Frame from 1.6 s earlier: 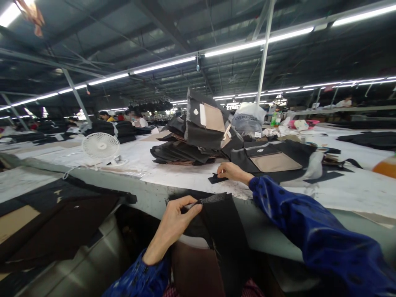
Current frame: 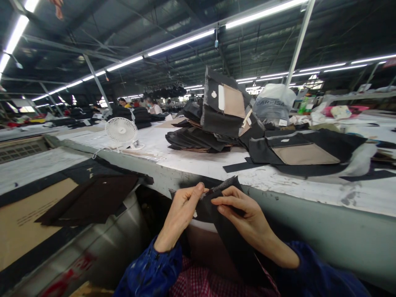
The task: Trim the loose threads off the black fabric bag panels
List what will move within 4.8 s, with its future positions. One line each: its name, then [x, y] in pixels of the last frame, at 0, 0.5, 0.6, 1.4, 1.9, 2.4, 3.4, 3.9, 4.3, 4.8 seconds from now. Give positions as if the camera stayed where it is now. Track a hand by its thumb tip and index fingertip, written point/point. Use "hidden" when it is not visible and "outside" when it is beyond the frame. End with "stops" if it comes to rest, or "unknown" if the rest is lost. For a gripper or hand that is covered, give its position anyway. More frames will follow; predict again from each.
black fabric bag panel with tan pocket: [209, 239] [211, 238] [212, 237] [218, 241] [225, 221] [228, 158] [227, 161] [230, 161] stops
black fabric strip: [234, 241] [238, 240] [240, 240] [247, 241] [275, 218] [260, 161] [276, 159] [277, 160] [280, 159] [281, 160]
left hand: [205, 183]/[212, 197] [216, 195]/[219, 194] [215, 195]/[219, 194] [212, 204]/[215, 205] [221, 171]/[212, 184] [201, 167]/[202, 162] [257, 188]/[259, 191] [269, 188]/[266, 192] [273, 188]/[273, 181] [275, 183]/[272, 186]
right hand: [220, 206]/[211, 203] [220, 205]/[212, 203] [219, 205]/[212, 202] [215, 201]/[221, 201] [254, 187]/[250, 154] [256, 170]/[246, 167] [277, 205]/[266, 187] [283, 179]/[279, 182] [281, 184]/[277, 186] [293, 180]/[285, 182]

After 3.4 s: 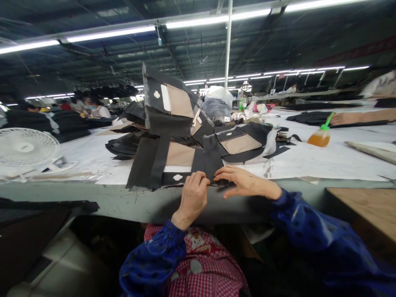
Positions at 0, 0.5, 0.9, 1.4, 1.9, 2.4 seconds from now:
left hand: [206, 183]/[209, 185] [216, 180]/[215, 184] [220, 179]/[219, 173] [221, 174]/[220, 177] [221, 170]/[217, 169] [220, 173]/[218, 176]
right hand: [222, 194]/[214, 179] [225, 170]/[224, 172] [226, 173]/[224, 176] [232, 168]/[228, 170] [229, 171]/[231, 175] [230, 173]/[231, 177]

